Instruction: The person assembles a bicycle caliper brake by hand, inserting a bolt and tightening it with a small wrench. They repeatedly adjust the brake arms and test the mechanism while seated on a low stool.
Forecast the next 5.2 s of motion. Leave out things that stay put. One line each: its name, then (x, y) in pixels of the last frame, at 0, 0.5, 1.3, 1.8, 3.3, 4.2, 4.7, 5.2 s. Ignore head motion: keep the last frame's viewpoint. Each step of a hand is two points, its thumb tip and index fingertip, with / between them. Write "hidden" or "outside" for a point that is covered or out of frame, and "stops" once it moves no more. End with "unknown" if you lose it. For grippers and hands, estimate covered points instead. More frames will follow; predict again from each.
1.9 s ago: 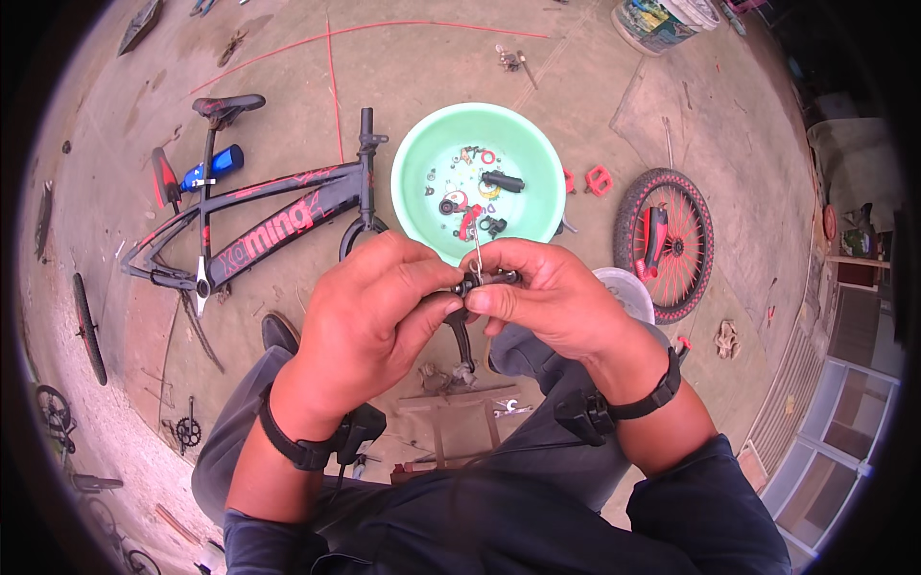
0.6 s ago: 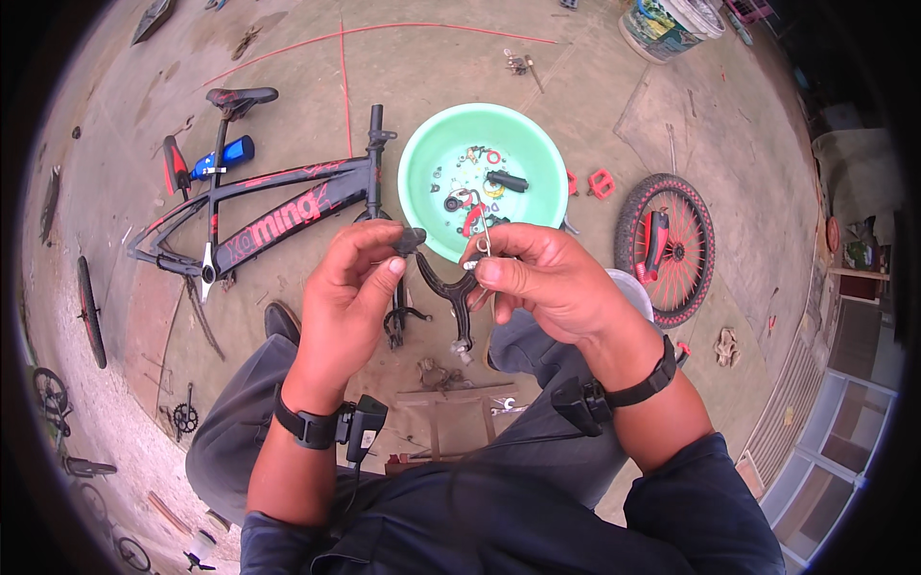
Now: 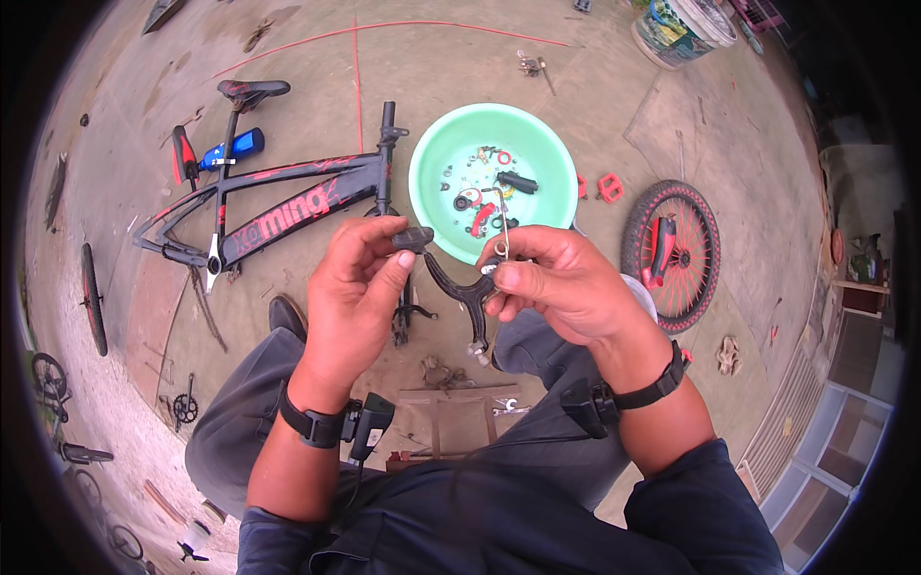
black Y-shaped brake arm with bolt and spring: (471, 296) (477, 305) (491, 318) (492, 318) (501, 319) (529, 292) (521, 300) (484, 358)
black C-shaped brake arm: (416, 306) (416, 306) (416, 306) (416, 306) (416, 306) (416, 304) (418, 280) (398, 333)
left hand: (409, 258)/(404, 223) (409, 278)/(408, 251) (423, 305)/(421, 281) (422, 304)/(420, 279) (358, 281)/(359, 278) (392, 336)/(386, 323) (388, 313)/(392, 304) (356, 309)/(375, 289)
right hand: (498, 267)/(478, 262) (500, 273)/(479, 264) (506, 273)/(484, 266) (513, 273)/(486, 266) (521, 273)/(499, 265) (549, 295)/(536, 268) (531, 288)/(519, 274) (482, 321)/(471, 322)

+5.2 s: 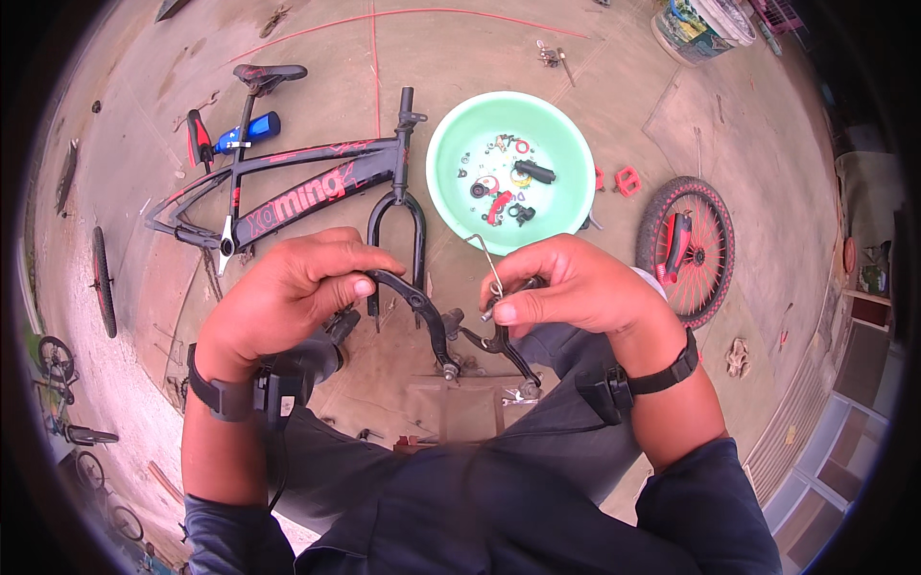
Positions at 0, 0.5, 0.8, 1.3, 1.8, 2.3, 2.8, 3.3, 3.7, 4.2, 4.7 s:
black Y-shaped brake arm with bolt and spring: (499, 344) (490, 379) (490, 382) (482, 387) (481, 386) (480, 386) (476, 393) (484, 397) (481, 394) (478, 402) (478, 403)
black C-shaped brake arm: (420, 302) (407, 359) (419, 380) (423, 384) (428, 388) (433, 389) (433, 396) (425, 409) (416, 403) (422, 398) (424, 404)
left hand: (371, 289)/(391, 270) (395, 312)/(405, 298) (407, 328)/(420, 314) (421, 346)/(434, 323) (427, 343)/(439, 323) (431, 338)/(444, 317) (428, 336)/(441, 318) (423, 343)/(425, 277) (412, 334)/(413, 313) (411, 332)/(441, 298) (413, 328)/(434, 305)
right hand: (499, 305)/(487, 307) (481, 356)/(467, 347) (477, 359)/(466, 350) (472, 364)/(463, 357) (471, 365)/(458, 355) (473, 368)/(462, 357) (475, 372)/(457, 361) (470, 366)/(466, 355) (473, 369)/(468, 362) (472, 388)/(476, 381) (470, 387)/(465, 374)

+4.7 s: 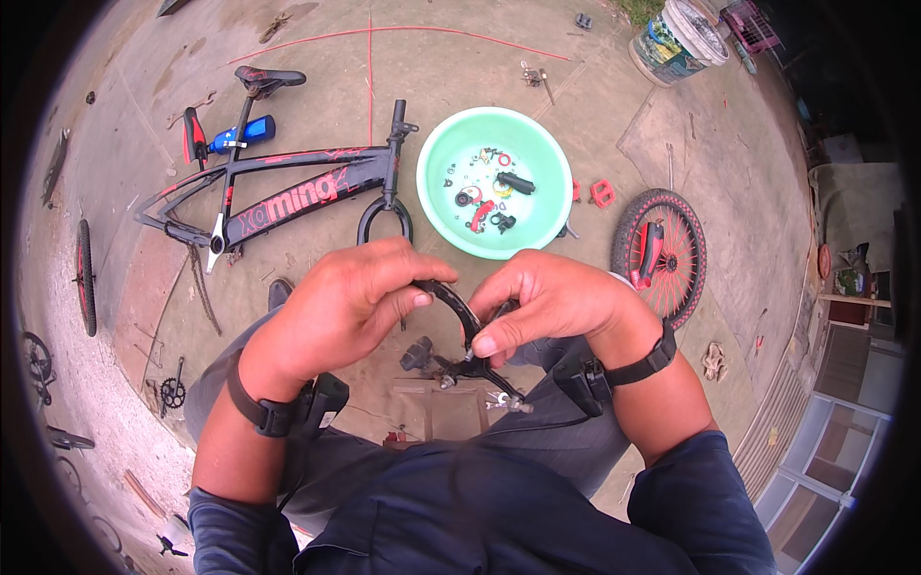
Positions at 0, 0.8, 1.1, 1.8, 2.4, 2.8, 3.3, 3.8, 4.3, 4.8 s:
black Y-shaped brake arm with bolt and spring: (481, 368) (496, 346) (500, 340) (511, 336) (511, 325) (483, 327) (447, 296) (438, 292) stops
black C-shaped brake arm: (463, 310) (470, 294) (473, 285) (479, 287) (483, 270) (465, 266) (455, 240) (437, 235) stops
left hand: (420, 298)/(440, 276) (419, 289)/(433, 269) (421, 282)/(435, 258) (428, 293)/(435, 272) (422, 280)/(431, 245) (404, 255)/(408, 218) (420, 287)/(405, 242) (433, 301)/(433, 277) (434, 295)/(441, 267) (441, 299)/(442, 265)
right hand: (475, 348)/(466, 344) (477, 322)/(452, 279) (482, 313)/(451, 260) (488, 308)/(458, 266) (487, 283)/(458, 247) (477, 267)/(455, 271) (468, 259)/(448, 254) (472, 262)/(444, 254) (463, 268)/(439, 257) (457, 261)/(436, 247)

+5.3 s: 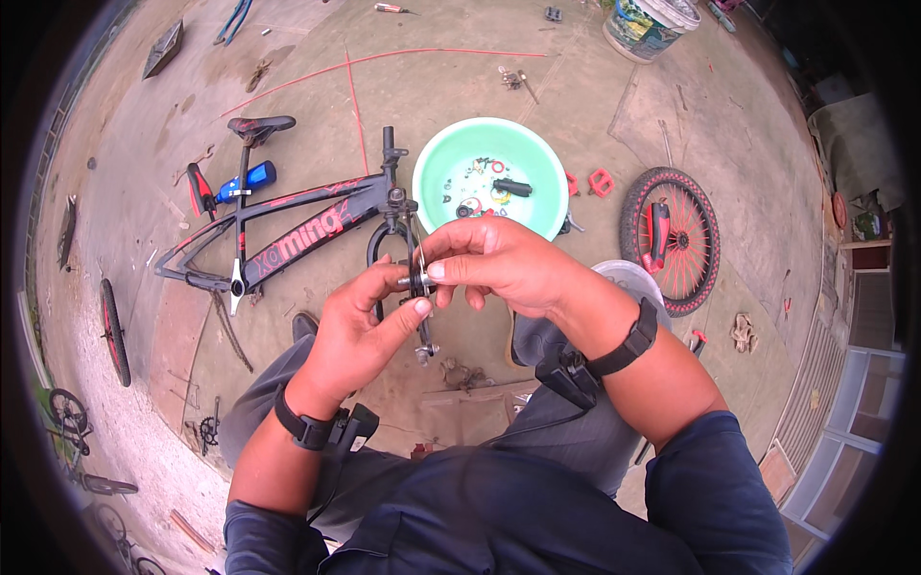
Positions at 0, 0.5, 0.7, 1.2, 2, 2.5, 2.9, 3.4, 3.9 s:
black Y-shaped brake arm with bolt and spring: (422, 299) (413, 296) (407, 293) (402, 286) (408, 292) stops
black C-shaped brake arm: (412, 247) (404, 247) (397, 245) (390, 244) stops
left hand: (423, 306)/(425, 278) (417, 306)/(416, 277) (412, 302)/(410, 275) (406, 294)/(401, 271) (398, 292)/(401, 276) stops
right hand: (431, 269)/(412, 266) (426, 265)/(407, 262) (428, 264)/(407, 256) (422, 261)/(417, 264) (421, 253)/(419, 255) (417, 253)/(415, 258) (418, 253)/(417, 259) (416, 251)/(415, 254) (417, 253)/(412, 245)

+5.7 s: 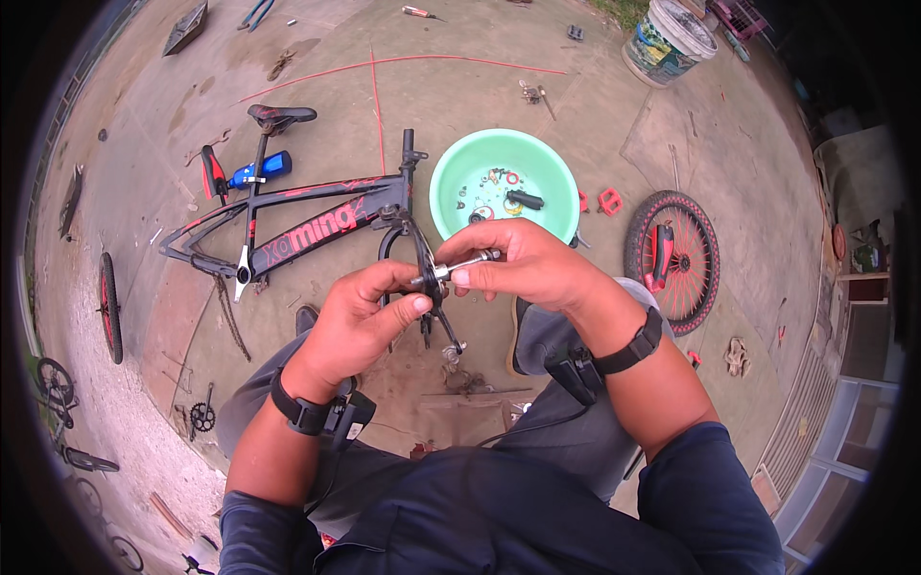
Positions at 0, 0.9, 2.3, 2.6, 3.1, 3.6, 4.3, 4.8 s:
black Y-shaped brake arm with bolt and spring: (437, 309) (467, 315) (517, 262) (511, 263) (504, 263) (502, 262) (465, 245) (465, 243)
black C-shaped brake arm: (423, 254) (454, 251) (516, 216) (511, 218) (507, 217) (503, 218) stops
left hand: (427, 305)/(430, 288) (453, 314)/(448, 292) (423, 279)/(431, 253) (426, 280)/(433, 249) (445, 295)/(432, 246) (447, 295)/(428, 249) (487, 303)/(418, 224) (477, 295)/(430, 235)
right hand: (456, 277)/(438, 263) (457, 283)/(456, 275) (515, 196)/(498, 217) (509, 197)/(502, 221) (506, 198)/(491, 222) (504, 196)/(489, 223) (501, 196)/(483, 202) (502, 194)/(485, 202)

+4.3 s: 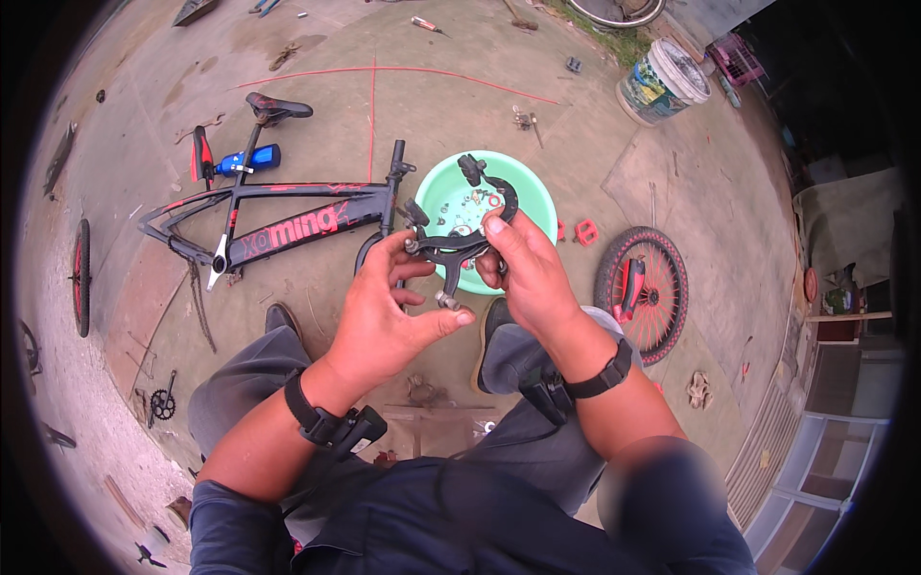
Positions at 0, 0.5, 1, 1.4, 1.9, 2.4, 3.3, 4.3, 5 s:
black Y-shaped brake arm with bolt and spring: (452, 260) (452, 259) (452, 259) (454, 262) (453, 262) (449, 261) (461, 268) (573, 279) (570, 264)
black C-shaped brake arm: (492, 233) (491, 232) (492, 235) (493, 235) (493, 237) (494, 237) (497, 240) (604, 254) (600, 234)
left hand: (469, 318)/(407, 235) (460, 310)/(417, 247) (453, 302)/(421, 263) (456, 307)/(421, 259) (456, 306)/(421, 262) (450, 300)/(424, 266) (472, 328)/(425, 249) (359, 279)/(356, 277) (370, 328)/(365, 325)
right hand: (493, 218)/(473, 221) (494, 216)/(475, 221) (496, 218)/(477, 224) (496, 218)/(477, 225) (496, 218)/(479, 230) (498, 218)/(479, 233) (498, 221)/(479, 236) (617, 236)/(589, 249) (615, 215)/(588, 238)

